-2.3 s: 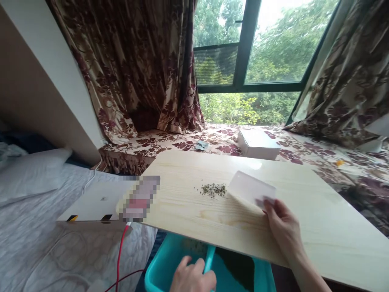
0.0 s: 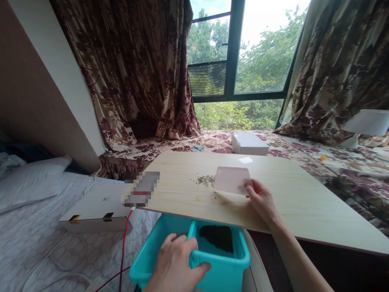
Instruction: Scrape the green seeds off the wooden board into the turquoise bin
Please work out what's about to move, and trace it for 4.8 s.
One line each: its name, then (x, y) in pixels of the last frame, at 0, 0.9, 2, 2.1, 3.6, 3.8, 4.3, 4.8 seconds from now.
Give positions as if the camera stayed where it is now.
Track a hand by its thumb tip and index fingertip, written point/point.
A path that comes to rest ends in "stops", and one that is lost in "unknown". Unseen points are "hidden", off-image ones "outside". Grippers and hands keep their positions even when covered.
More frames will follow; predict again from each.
translucent plastic scraper: (232, 181) (235, 194) (233, 180) (233, 181) (231, 181) (232, 180) (229, 179) (237, 185)
right hand: (245, 184)/(242, 181) (248, 198)/(244, 198) (245, 183)/(242, 181) (245, 183)/(241, 182) (243, 183)/(240, 183) (243, 182)/(240, 181) (241, 182)/(238, 181) (249, 188)/(246, 188)

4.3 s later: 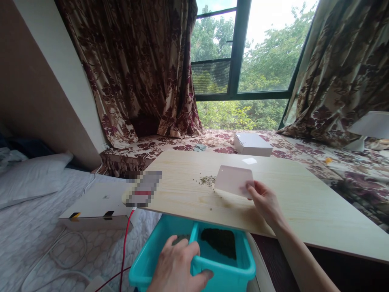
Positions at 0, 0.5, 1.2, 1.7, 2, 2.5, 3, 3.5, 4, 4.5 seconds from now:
translucent plastic scraper: (234, 180) (243, 187) (231, 183) (237, 195) (228, 186) (230, 210) (248, 185) (238, 186) (220, 204) (245, 180)
turquoise two-compartment bin: (193, 253) (193, 254) (192, 253) (186, 252) (186, 253) (185, 254) (211, 260) (213, 259) (215, 257) (195, 255)
left hand: (202, 269)/(198, 263) (200, 268)/(196, 263) (200, 267)/(195, 263) (195, 263)/(190, 261) (194, 264)/(190, 262) (194, 265)/(189, 264) (225, 291)/(214, 271) (228, 284)/(216, 267) (232, 281)/(219, 265) (203, 271)/(198, 265)
right hand: (247, 184)/(244, 183) (255, 191)/(252, 190) (244, 187)/(242, 188) (250, 198)/(247, 198) (239, 191)/(238, 193) (246, 208)/(243, 210) (260, 191)/(258, 190) (250, 192)/(248, 194) (233, 211)/(232, 214) (255, 184)/(254, 185)

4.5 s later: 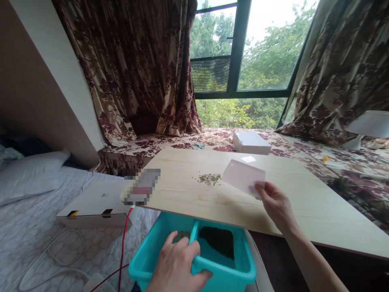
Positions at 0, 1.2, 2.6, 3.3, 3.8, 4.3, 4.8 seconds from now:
translucent plastic scraper: (244, 178) (234, 179) (241, 184) (232, 186) (249, 204) (234, 194) (227, 198)
turquoise two-compartment bin: (194, 252) (188, 252) (189, 249) (189, 249) (188, 249) (187, 249) (184, 248)
left hand: (201, 268)/(197, 261) (197, 264)/(192, 259) (196, 260)/(193, 258) (198, 259)/(193, 257) (197, 257)/(191, 256) (195, 258)/(189, 256) (194, 257)/(188, 255)
right hand: (254, 182)/(253, 183) (245, 183)/(242, 182) (253, 189)/(251, 188) (244, 188)/(241, 189) (262, 210)/(261, 207) (245, 198)/(244, 198) (240, 203)/(239, 205)

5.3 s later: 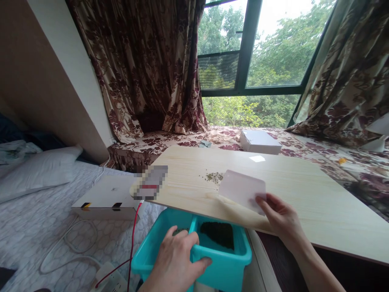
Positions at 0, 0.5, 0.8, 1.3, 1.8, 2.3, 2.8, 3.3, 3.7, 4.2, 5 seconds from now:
translucent plastic scraper: (243, 190) (239, 185) (237, 185) (233, 186) (242, 209) (247, 181) (242, 180) (239, 183) (241, 185) (239, 185) (243, 179)
turquoise two-compartment bin: (193, 247) (193, 246) (193, 246) (192, 245) (191, 246) (202, 248) stops
left hand: (202, 255)/(197, 253) (201, 255)/(197, 253) (201, 255)/(197, 252) (200, 254)/(196, 253) (201, 254)/(196, 252) (209, 262)/(205, 257) (208, 262)/(204, 256) stops
right hand: (255, 196)/(254, 195) (251, 191)/(249, 192) (250, 190)/(248, 192) (246, 191)/(243, 192) (258, 208)/(255, 209) (260, 187)/(257, 187) (254, 185)/(251, 187) (251, 185)/(249, 187) (253, 189)/(252, 190) (252, 190)/(250, 191) (255, 184)/(252, 187)

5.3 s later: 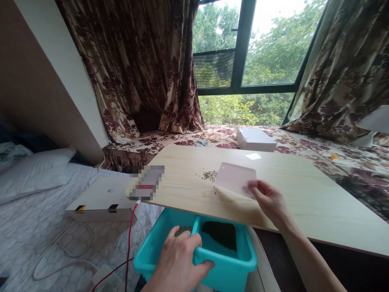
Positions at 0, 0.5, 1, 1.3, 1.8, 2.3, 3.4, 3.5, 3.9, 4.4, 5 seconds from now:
translucent plastic scraper: (236, 179) (236, 184) (231, 185) (228, 196) (229, 187) (245, 177) (240, 177) stops
turquoise two-compartment bin: (196, 247) (195, 246) (190, 245) (188, 245) (202, 248) (208, 244) (212, 246) (211, 247) (204, 248) (203, 249) (199, 248)
left hand: (204, 258)/(200, 255) (203, 257)/(199, 253) (200, 254)/(194, 252) (198, 253)/(192, 252) (211, 267)/(205, 258) (206, 258)/(210, 258) (222, 272)/(214, 260) (222, 275)/(214, 261) (214, 270)/(207, 262) (207, 269)/(205, 264) (205, 265)/(203, 261)
right hand: (248, 184)/(246, 185) (247, 186)/(246, 188) (245, 190)/(242, 192) (243, 199)/(240, 200) (241, 193)/(239, 192) (254, 183)/(252, 181) (251, 183)/(248, 182) (250, 183)/(248, 182) (253, 183)/(249, 183) (250, 182)/(247, 183) (253, 184)/(249, 182)

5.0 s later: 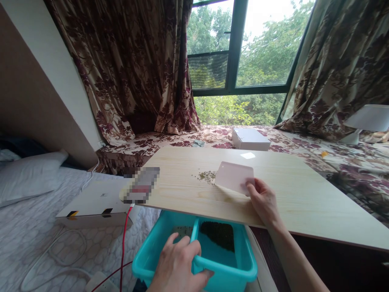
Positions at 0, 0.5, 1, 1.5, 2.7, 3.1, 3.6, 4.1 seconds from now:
translucent plastic scraper: (235, 178) (233, 178) (232, 177) (232, 179) (226, 175) (229, 174) (227, 175) (225, 176)
right hand: (247, 182)/(244, 181) (245, 183)/(242, 181) (244, 182)/(241, 181) (245, 183)/(242, 183) (239, 180)/(236, 179) (241, 178)/(237, 178) (238, 179)/(236, 179) (237, 180)/(235, 180)

